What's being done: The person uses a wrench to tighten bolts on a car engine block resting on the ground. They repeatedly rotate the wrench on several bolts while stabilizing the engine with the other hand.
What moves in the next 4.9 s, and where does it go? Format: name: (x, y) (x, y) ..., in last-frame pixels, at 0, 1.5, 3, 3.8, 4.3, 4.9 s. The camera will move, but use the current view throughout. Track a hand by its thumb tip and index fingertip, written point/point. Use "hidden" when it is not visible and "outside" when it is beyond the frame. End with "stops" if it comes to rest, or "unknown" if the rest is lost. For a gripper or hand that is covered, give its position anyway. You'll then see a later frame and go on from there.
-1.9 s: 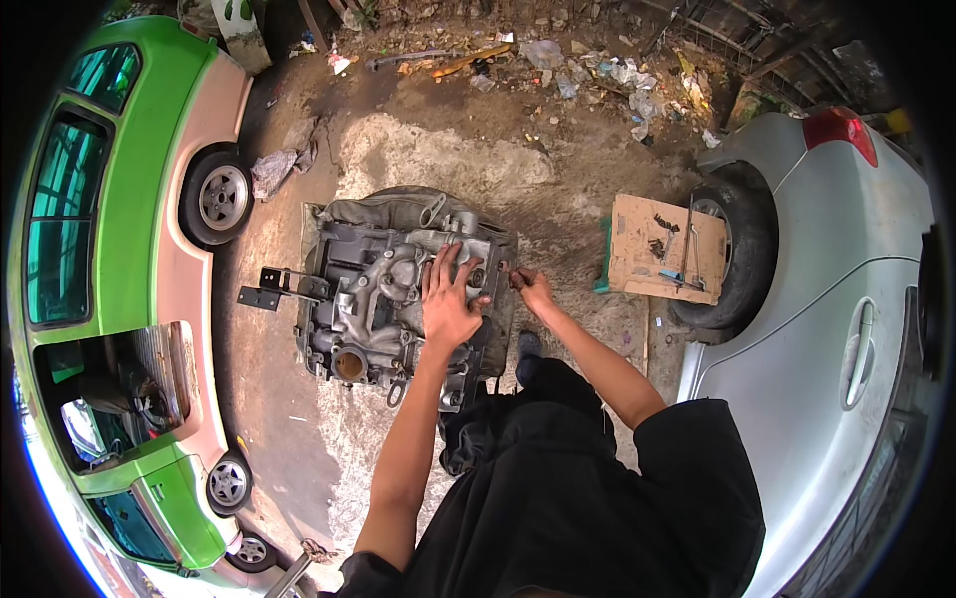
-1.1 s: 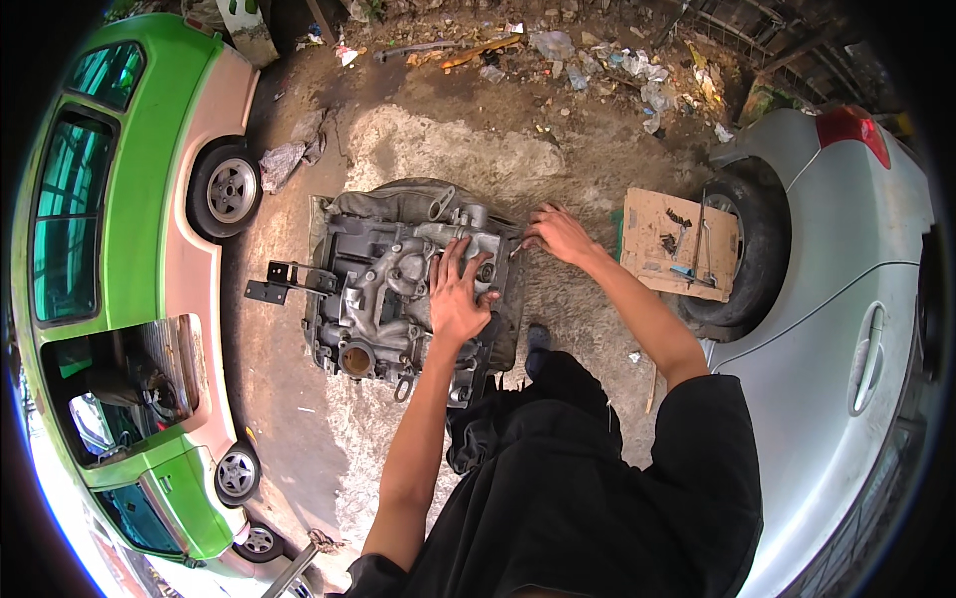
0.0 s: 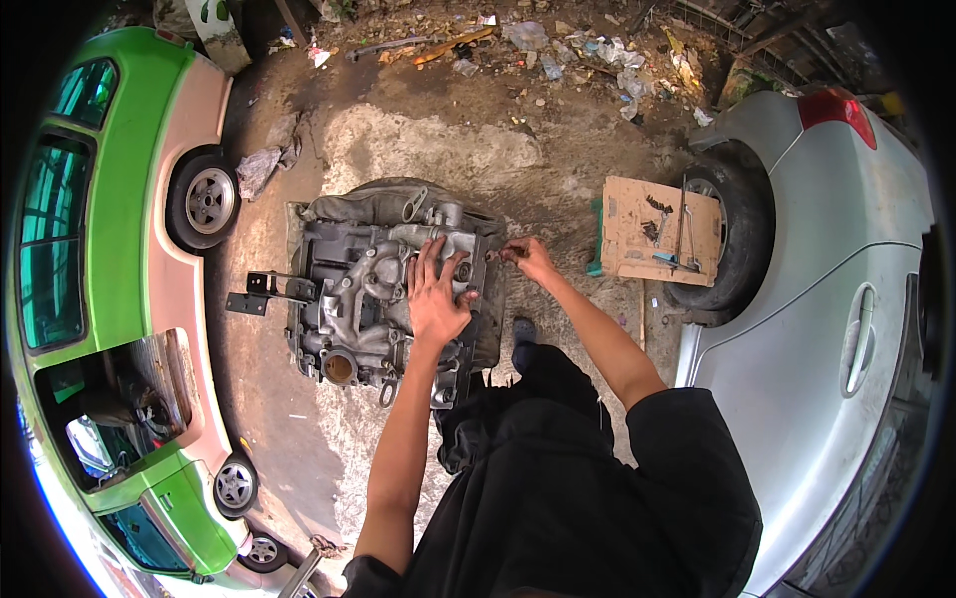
small silver wrench: (506, 254) (509, 252) (494, 279) (522, 268) (516, 257) (502, 235)
right hand: (502, 254)/(503, 254) (500, 255)/(501, 255) (494, 275)/(490, 279) (523, 276)/(518, 282) (516, 258)/(515, 259) (511, 236)/(502, 235)

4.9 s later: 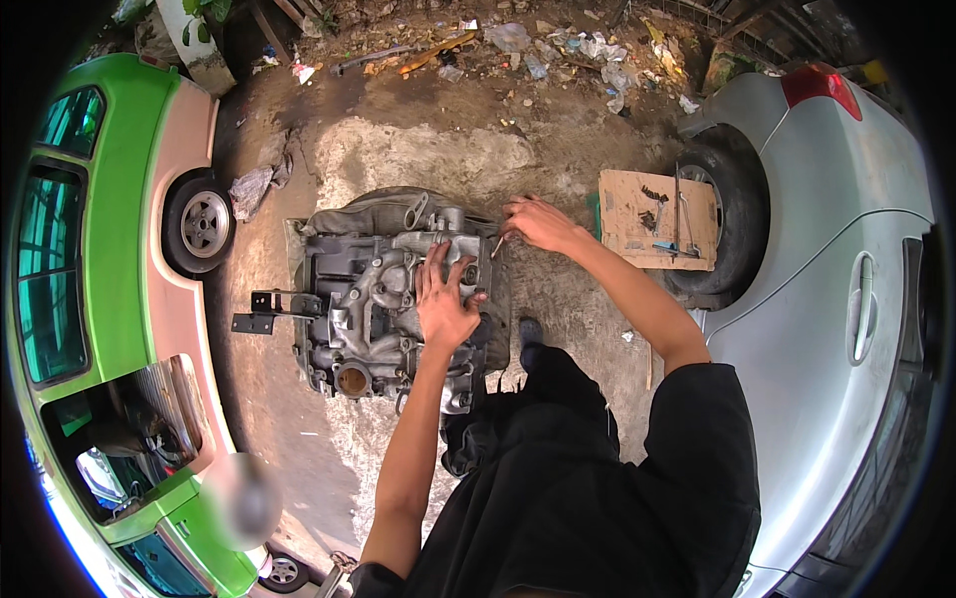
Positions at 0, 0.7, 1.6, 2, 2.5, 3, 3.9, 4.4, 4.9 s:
small silver wrench: (503, 236) (494, 225) (499, 236) (500, 237) (500, 236) (499, 242) (510, 258) stops
right hand: (513, 237)/(504, 237) (506, 230)/(495, 232) (511, 238)/(499, 233) (510, 239)/(497, 233) (507, 238)/(495, 234) (517, 236)/(498, 235) (501, 257)/(500, 258) stops

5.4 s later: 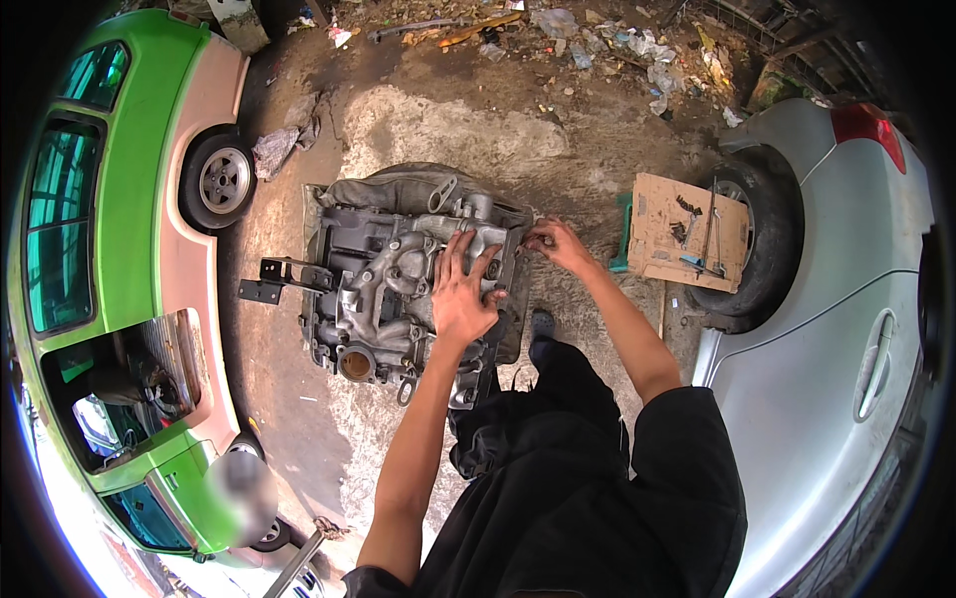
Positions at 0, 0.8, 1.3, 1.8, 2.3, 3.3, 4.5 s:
small silver wrench: (533, 239) (525, 258) (562, 253) (611, 290) (628, 334) (717, 354) (696, 255)
left hand: (498, 291)/(499, 245) (495, 293)/(483, 241) (495, 289)/(484, 242) (495, 282)/(489, 256) (513, 310)/(505, 274) (665, 366)/(667, 336) (653, 238)/(655, 231)
right hand: (526, 248)/(526, 240) (523, 255)/(526, 246) (547, 247)/(555, 252) (601, 280)/(597, 295) (624, 321)/(610, 335) (717, 347)/(699, 355) (691, 258)/(698, 259)

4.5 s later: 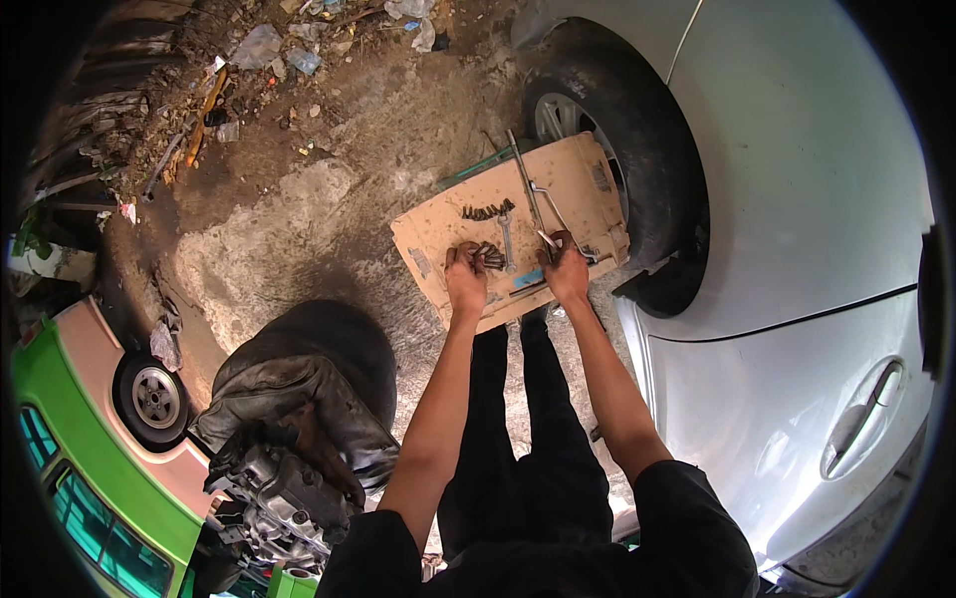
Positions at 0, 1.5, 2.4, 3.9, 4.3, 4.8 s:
small silver wrench: (548, 241) (535, 380) (489, 534) (338, 564) (323, 548) (333, 524)
left hand: (477, 258)/(474, 248) (502, 388)/(500, 379) (467, 544)/(463, 535) (305, 551)/(315, 548) (304, 542)/(309, 534) (292, 526)/(295, 513)
right hand: (542, 252)/(554, 243) (517, 402)/(526, 392) (472, 541)/(476, 534) (335, 565)/(334, 562) (310, 546)/(315, 541) (324, 520)/(324, 517)

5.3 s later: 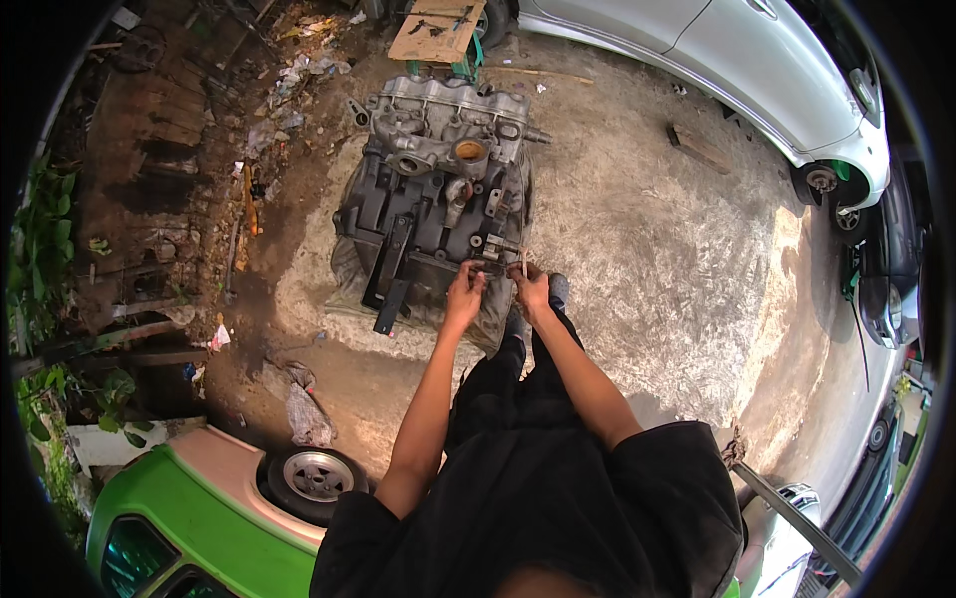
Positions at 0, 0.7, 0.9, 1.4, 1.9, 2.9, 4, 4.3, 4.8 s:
small silver wrench: (524, 266) (509, 265) (525, 279) (546, 257) (523, 258) (519, 248) (515, 281) (533, 260) (526, 235)
left hand: (483, 269)/(480, 263) (482, 279)/(479, 269) (478, 280)/(478, 275) (466, 257)/(465, 251) (475, 276)/(475, 265) stops
right hand: (510, 271)/(508, 270) (502, 265)/(497, 271) (525, 275)/(516, 279) (537, 256)/(540, 260) (533, 251)/(534, 256) (527, 229)/(526, 238) (516, 291)/(519, 283) (551, 252)/(544, 258) (524, 215)/(528, 230)

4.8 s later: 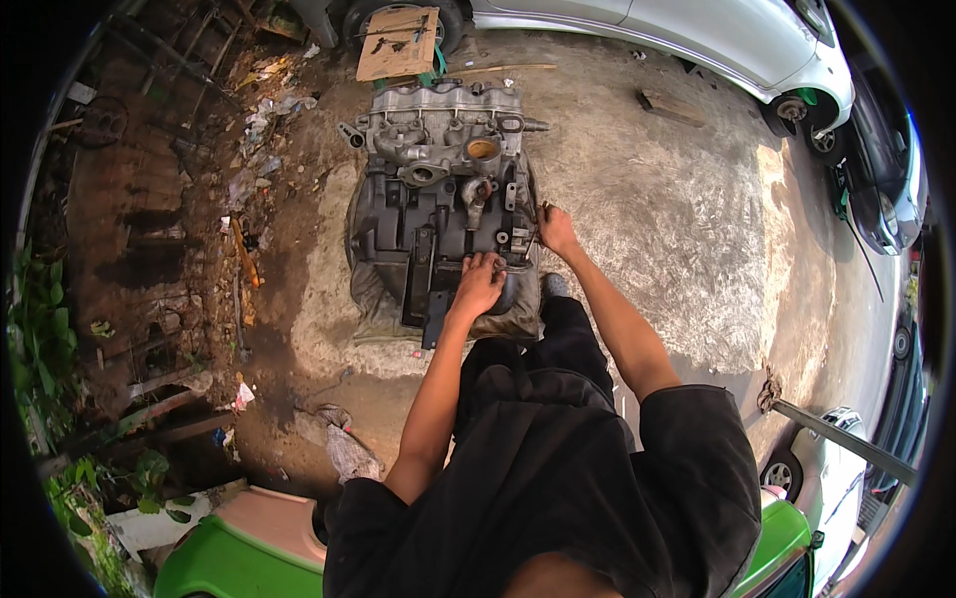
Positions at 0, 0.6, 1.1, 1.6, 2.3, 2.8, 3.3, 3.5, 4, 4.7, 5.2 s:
small silver wrench: (541, 224) (536, 229) (534, 228) (532, 270) (560, 268) (527, 273) (554, 278) (524, 273) (551, 275) (529, 272) (585, 265)
left hand: (502, 272)/(499, 262) (503, 275)/(497, 263) (503, 274)/(498, 261) (502, 276)/(498, 263) (501, 275)/(500, 261) (501, 276)/(510, 252) (504, 263)/(524, 240) (503, 262)/(521, 239) (501, 266)/(518, 242) stops
right hand: (536, 205)/(541, 219) (528, 211)/(534, 223) (529, 208)/(534, 219) (528, 273)/(534, 270) (565, 273)/(565, 269) (526, 285)/(528, 274) (546, 284)/(554, 271) (522, 289)/(522, 276) (552, 276)/(541, 276) (537, 280)/(527, 283) (578, 266)/(569, 262)

